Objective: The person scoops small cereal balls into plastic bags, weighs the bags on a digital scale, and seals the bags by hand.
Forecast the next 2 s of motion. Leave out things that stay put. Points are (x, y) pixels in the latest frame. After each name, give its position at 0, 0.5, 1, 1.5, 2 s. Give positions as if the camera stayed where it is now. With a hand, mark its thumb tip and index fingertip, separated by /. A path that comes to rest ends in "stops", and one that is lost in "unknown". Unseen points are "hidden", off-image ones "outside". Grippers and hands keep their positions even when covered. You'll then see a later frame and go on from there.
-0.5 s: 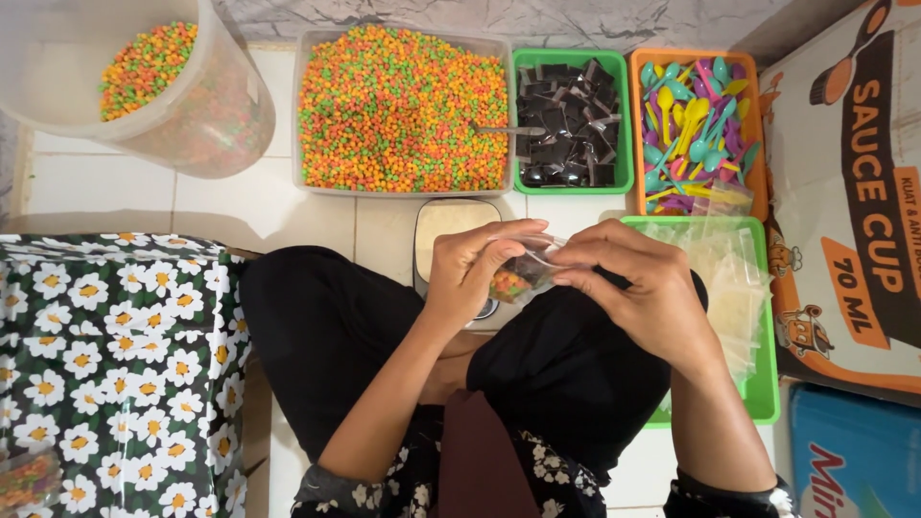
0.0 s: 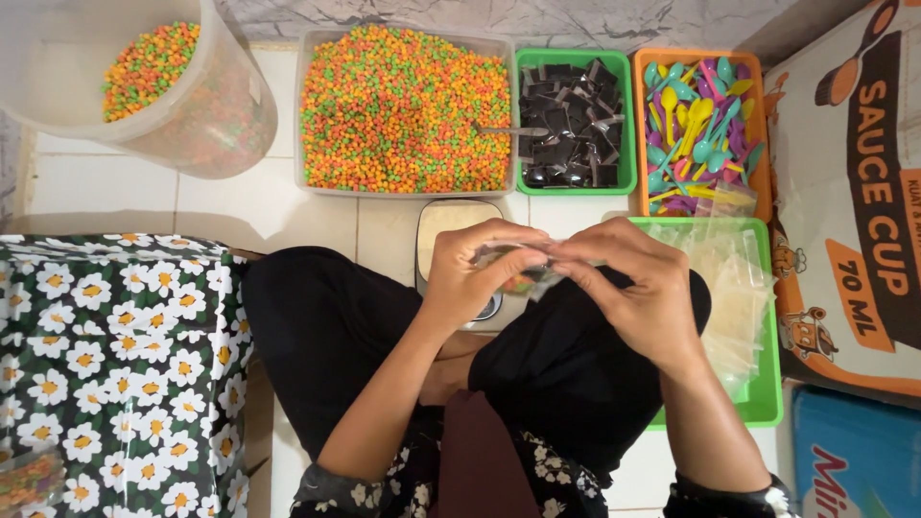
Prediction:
small clear zip bag of cereal balls: (524, 273) (531, 275) (531, 285) (526, 289) (442, 277)
left hand: (547, 259)/(548, 236) (524, 247)/(524, 235) (535, 263)/(539, 253) (540, 270)/(541, 258) (445, 252)/(440, 240)
right hand: (553, 265)/(551, 246) (557, 251)/(562, 239) (549, 263)/(558, 255) (543, 268)/(549, 260) (583, 235)/(596, 196)

